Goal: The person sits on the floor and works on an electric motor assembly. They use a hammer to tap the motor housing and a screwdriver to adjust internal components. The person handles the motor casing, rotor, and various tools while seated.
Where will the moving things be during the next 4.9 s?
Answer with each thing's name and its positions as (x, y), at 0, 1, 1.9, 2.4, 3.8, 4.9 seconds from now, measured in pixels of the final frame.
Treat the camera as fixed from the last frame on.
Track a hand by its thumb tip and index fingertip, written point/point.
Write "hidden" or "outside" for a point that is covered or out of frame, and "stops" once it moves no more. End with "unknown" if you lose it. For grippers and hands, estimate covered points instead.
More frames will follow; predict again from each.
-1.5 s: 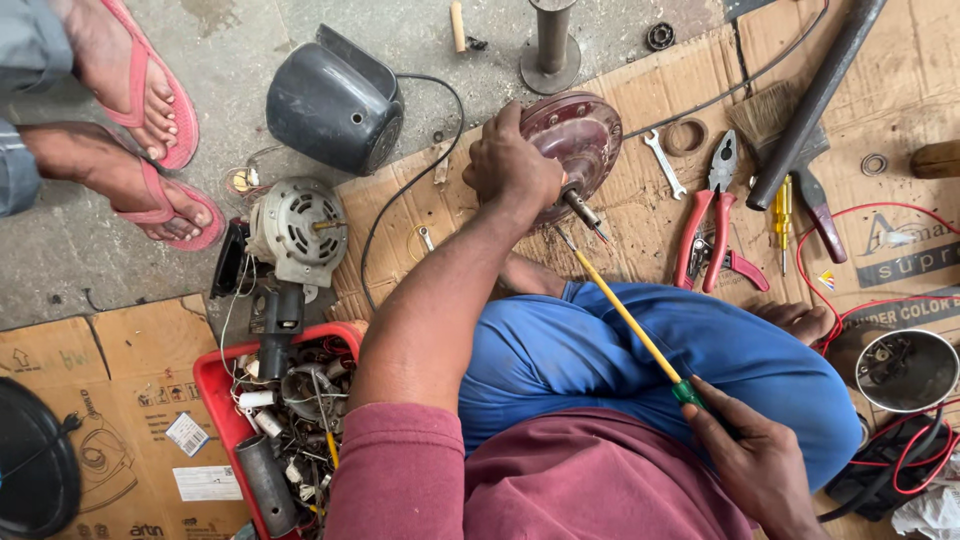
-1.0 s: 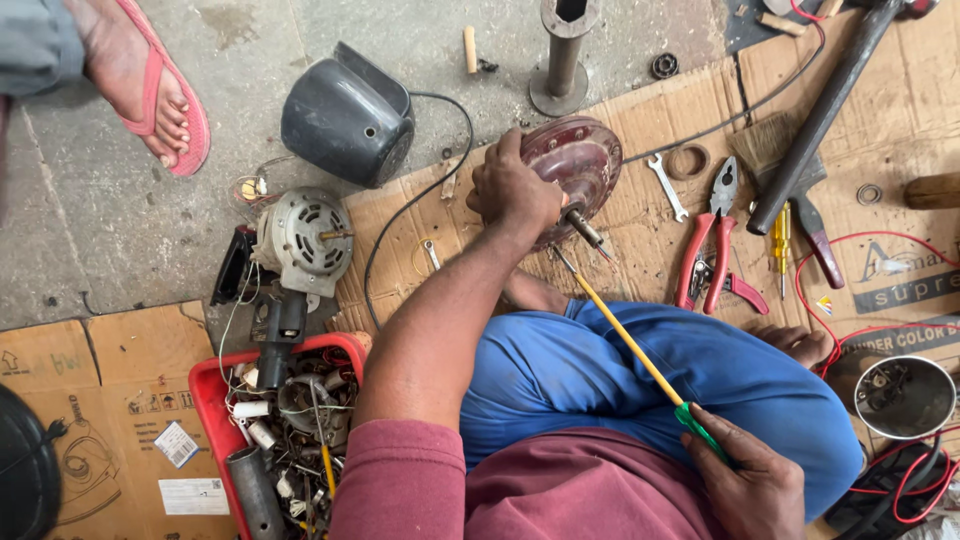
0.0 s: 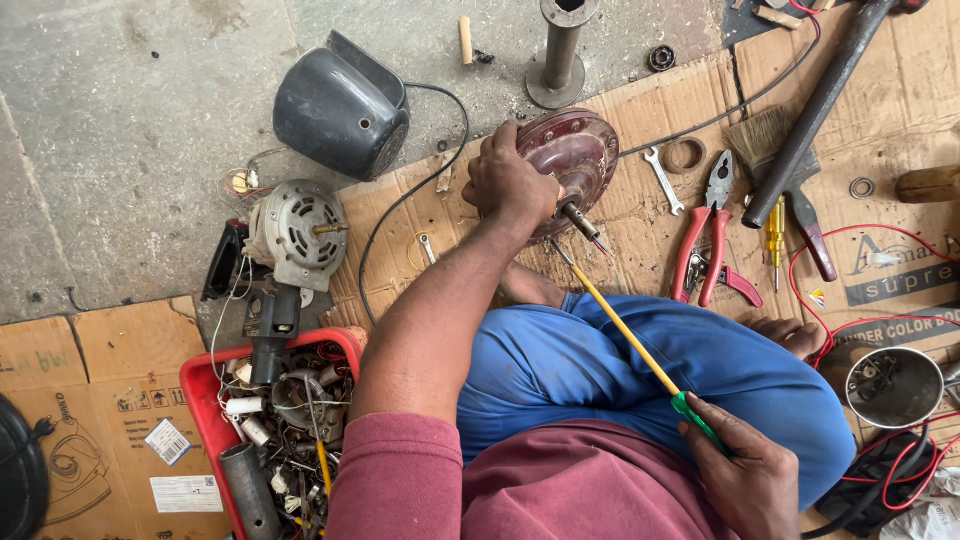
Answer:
maroon ceiling fan motor: (562, 170) (563, 174) (563, 180) (553, 180) (546, 167) (540, 173)
long yellow screwdriver with green handle: (638, 347) (637, 343) (636, 355) (629, 364) (642, 344) (636, 353)
left hand: (546, 194)/(510, 128) (558, 194)/(511, 131) (557, 199)/(500, 133) (546, 195)/(491, 135) (547, 176)/(482, 138) (538, 179)/(473, 139)
right hand: (684, 427)/(695, 395) (680, 414)/(686, 381) (695, 408)/(678, 402) (691, 405)/(674, 398) (692, 407)/(681, 376) (680, 423)/(678, 392)

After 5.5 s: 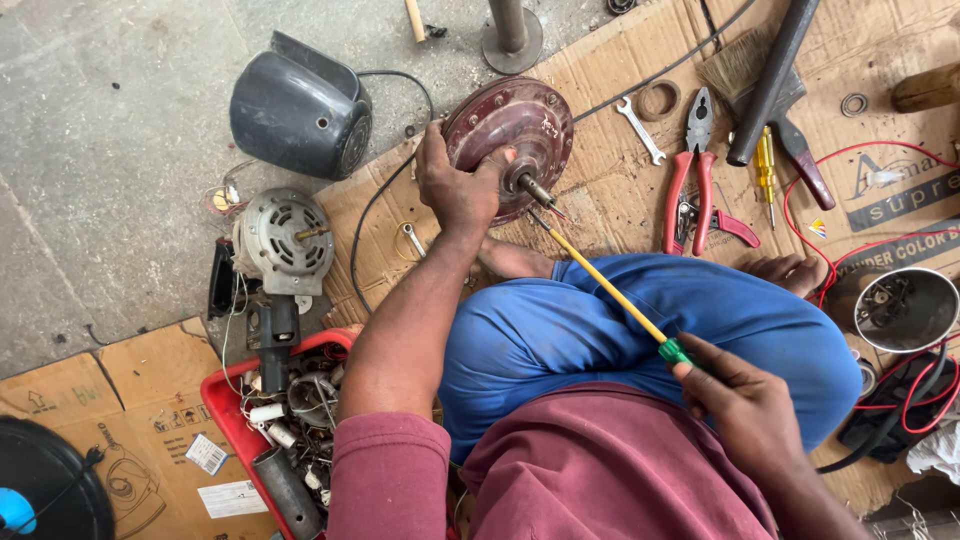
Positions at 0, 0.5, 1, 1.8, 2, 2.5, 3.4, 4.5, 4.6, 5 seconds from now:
maroon ceiling fan motor: (507, 145) (509, 142) (508, 145) (508, 154) (505, 150) (495, 145) (498, 138) (554, 133) (562, 126) (573, 97)
long yellow screwdriver with green handle: (631, 309) (627, 312) (631, 311) (623, 321) (629, 316) (611, 336) (596, 312) (690, 308) (701, 292) (716, 285)
left hand: (509, 154)/(435, 123) (510, 155)/(436, 123) (510, 152)/(436, 122) (504, 148)/(433, 119) (503, 158)/(430, 129) (495, 164)/(427, 133) (494, 154)/(420, 121) (561, 186)/(520, 117) (571, 189)/(516, 118) (580, 161)/(524, 89)
right hand: (683, 367)/(680, 339) (674, 376)/(674, 348) (670, 371)/(677, 341) (670, 368)/(669, 331) (662, 374)/(658, 345) (665, 373)/(657, 362) (631, 363)/(636, 340) (744, 379)/(728, 355) (752, 377)/(735, 351) (759, 376)/(749, 347)

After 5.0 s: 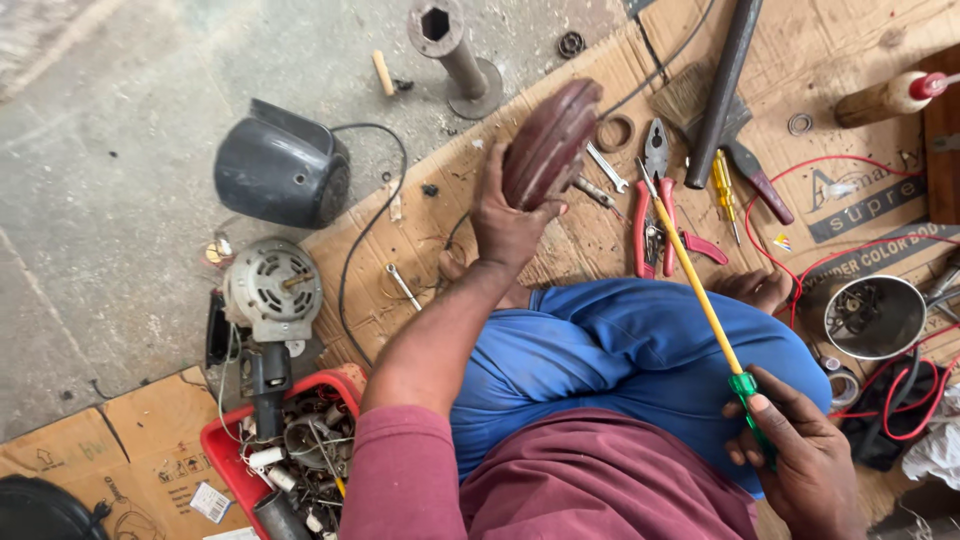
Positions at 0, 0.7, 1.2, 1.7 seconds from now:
maroon ceiling fan motor: (550, 145) (521, 180) stops
long yellow screwdriver with green handle: (710, 312) (647, 327) (633, 331) (631, 331)
left hand: (564, 204)/(503, 143) (525, 195)/(492, 134) (518, 190)/(479, 121) (519, 192)/(478, 119)
right hand: (760, 403)/(749, 373) (690, 393)/(692, 365) (679, 386)/(678, 365) (675, 388)/(675, 364)

